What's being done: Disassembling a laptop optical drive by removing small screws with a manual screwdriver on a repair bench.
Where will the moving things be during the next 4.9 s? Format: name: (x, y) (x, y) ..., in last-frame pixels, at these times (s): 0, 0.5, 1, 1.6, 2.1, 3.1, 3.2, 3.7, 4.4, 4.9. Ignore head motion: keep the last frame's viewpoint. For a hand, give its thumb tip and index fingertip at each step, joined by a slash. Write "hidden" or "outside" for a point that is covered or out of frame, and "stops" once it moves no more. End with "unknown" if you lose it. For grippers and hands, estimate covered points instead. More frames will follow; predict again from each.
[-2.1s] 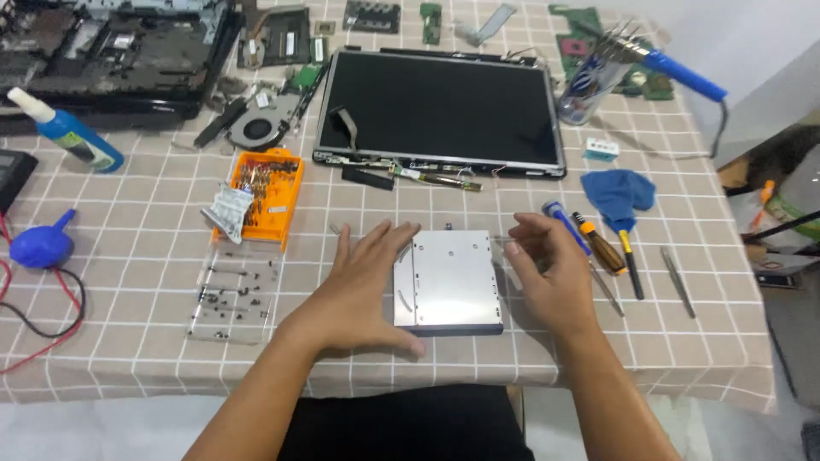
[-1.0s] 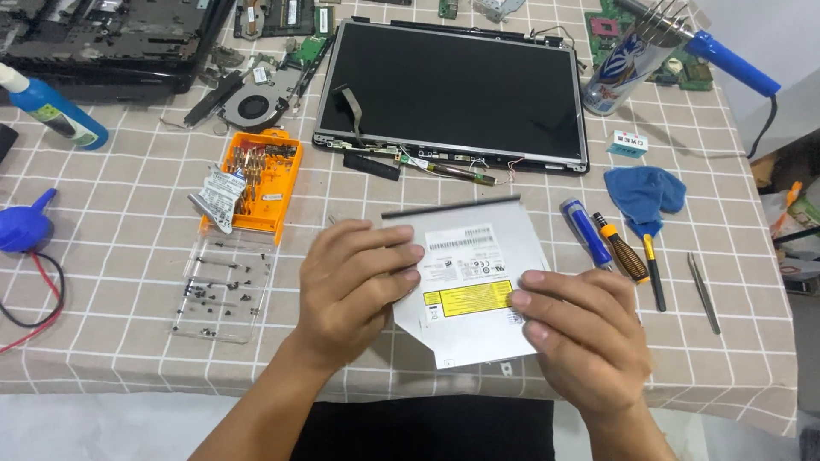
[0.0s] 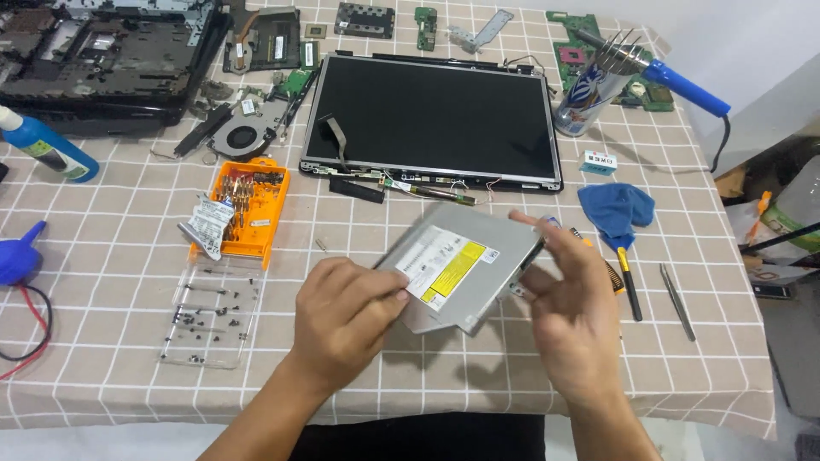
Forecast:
silver laptop optical drive: (455, 269) (438, 288) (438, 291) (431, 284) (433, 283) stops
blue and grey screwdriver: (573, 259) (573, 259) (573, 259) (563, 238) (584, 199) (526, 150) (528, 148) (527, 152) (516, 153) (521, 138)
left hand: (409, 295)/(398, 300) (401, 375)/(419, 234) (394, 361)/(403, 222) (398, 351)/(384, 215) (415, 335)/(422, 240) (466, 260)/(475, 225) (467, 258)/(473, 229) stops
right hand: (534, 303)/(543, 229) (485, 277)/(486, 227) (483, 268)/(471, 237) (540, 238)/(562, 213) (584, 177)/(595, 161) (541, 167)/(571, 128) (543, 162)/(574, 127) (539, 170)/(572, 129) (544, 160)/(526, 151) (513, 183)/(526, 132)

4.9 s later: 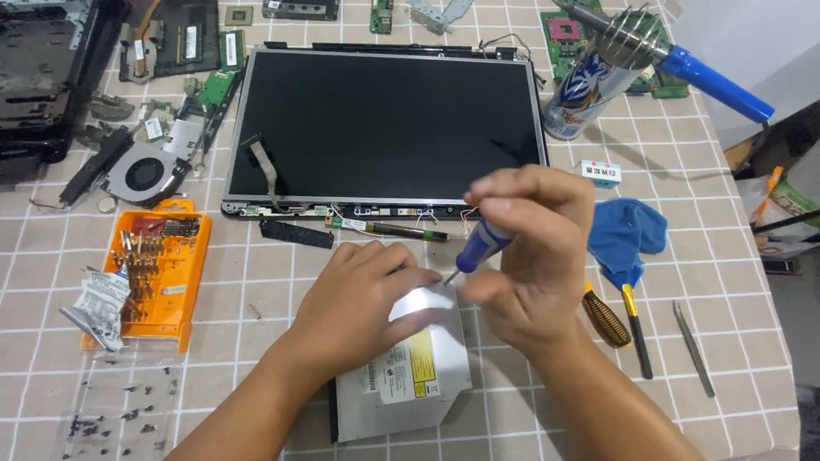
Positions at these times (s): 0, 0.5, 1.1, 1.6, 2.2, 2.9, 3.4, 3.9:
right hand: (475, 294)/(493, 207) (509, 234)/(519, 186) (474, 258)/(507, 224) (501, 279)/(517, 218) (525, 260)/(517, 220) (509, 260)/(518, 244) (522, 257)/(529, 205) (480, 266)/(517, 215)

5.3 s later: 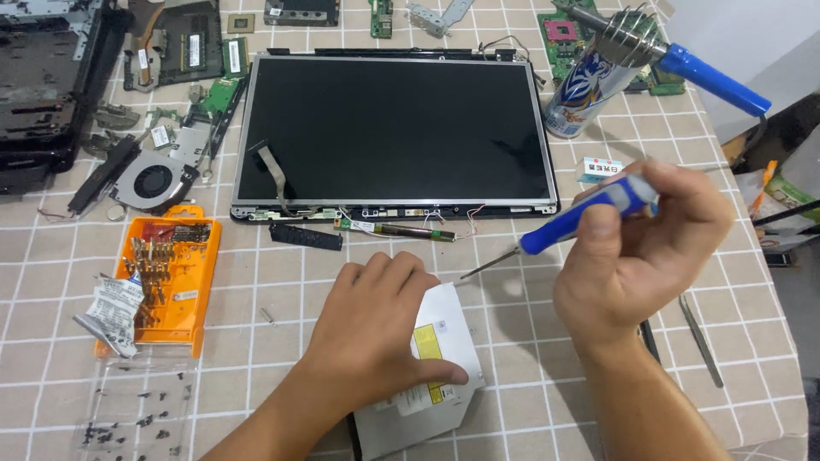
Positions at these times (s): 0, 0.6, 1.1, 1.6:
silver laptop optical drive: (410, 369) (414, 312) (378, 295) (356, 302)
blue and grey screwdriver: (556, 230) (570, 190) (527, 232) (527, 294)
left hand: (468, 382)/(443, 280) (384, 253)/(375, 253) (350, 308)/(331, 268) (360, 324)/(345, 272)
right hand: (606, 204)/(656, 177) (665, 159)/(636, 171) (571, 245)/(602, 220) (563, 300)/(559, 261)

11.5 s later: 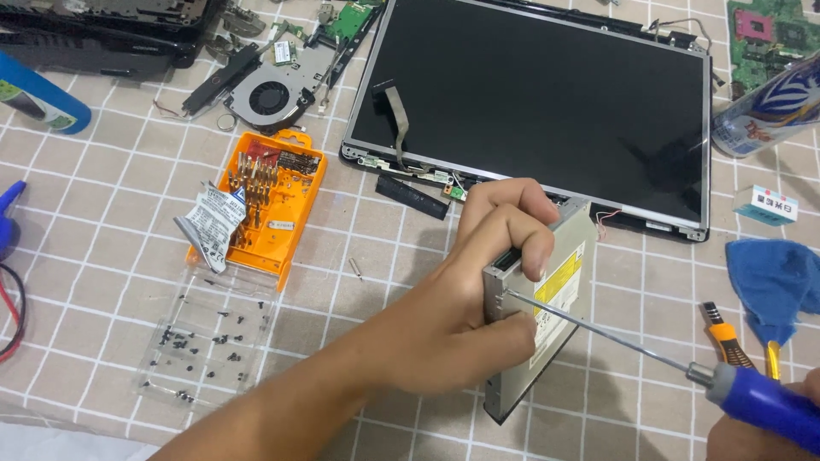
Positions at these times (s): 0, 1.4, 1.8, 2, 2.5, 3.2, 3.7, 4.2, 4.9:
silver laptop optical drive: (538, 307) (539, 310) (546, 315) (545, 317) (574, 381) (595, 425) (593, 433) stops
blue and grey screwdriver: hidden hidden hidden hidden (676, 339) (636, 329) (642, 343) (645, 355) (656, 356)
left hand: (517, 330)/(539, 275) (513, 330)/(537, 275) (530, 337)/(552, 286) (522, 335)/(543, 281) (559, 337)/(570, 280) (578, 381)/(592, 283) (552, 372)/(552, 340) (560, 374)/(545, 338) (562, 374)/(543, 342)

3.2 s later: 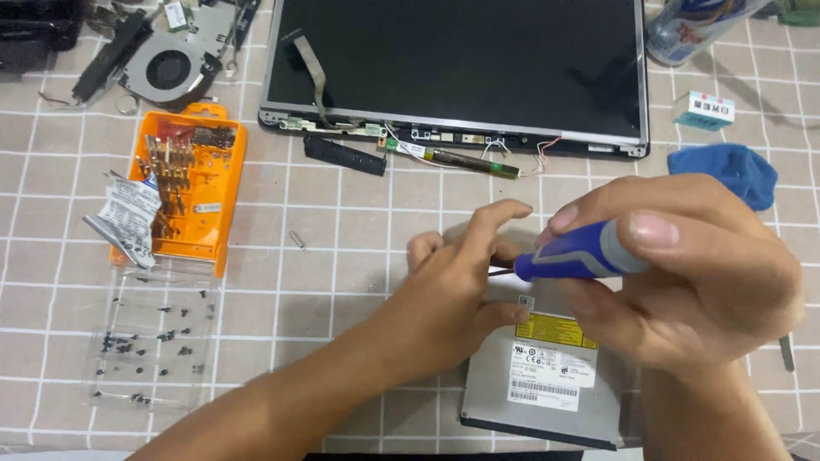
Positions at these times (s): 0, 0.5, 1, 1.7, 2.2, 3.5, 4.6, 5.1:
silver laptop optical drive: (545, 359) (547, 366) (547, 369) (548, 371) (548, 372) (489, 341) stops
blue and grey screwdriver: (557, 257) (558, 270) (555, 282) (567, 281) (567, 265) (708, 181) (638, 211) (632, 237)
left hand: (526, 319)/(529, 220) (504, 315)/(502, 283) (511, 315)/(495, 283) (512, 315)/(493, 287) (501, 320)/(495, 282) (446, 304)/(493, 263) (505, 311)/(521, 268) (507, 312)/(523, 266)
right hand: (559, 286)/(627, 219) (569, 312)/(628, 239) (560, 355)/(584, 221) (645, 289)/(595, 233) (588, 281)/(645, 209) (808, 152)/outside (665, 188)/(740, 139) (609, 242)/(736, 189)

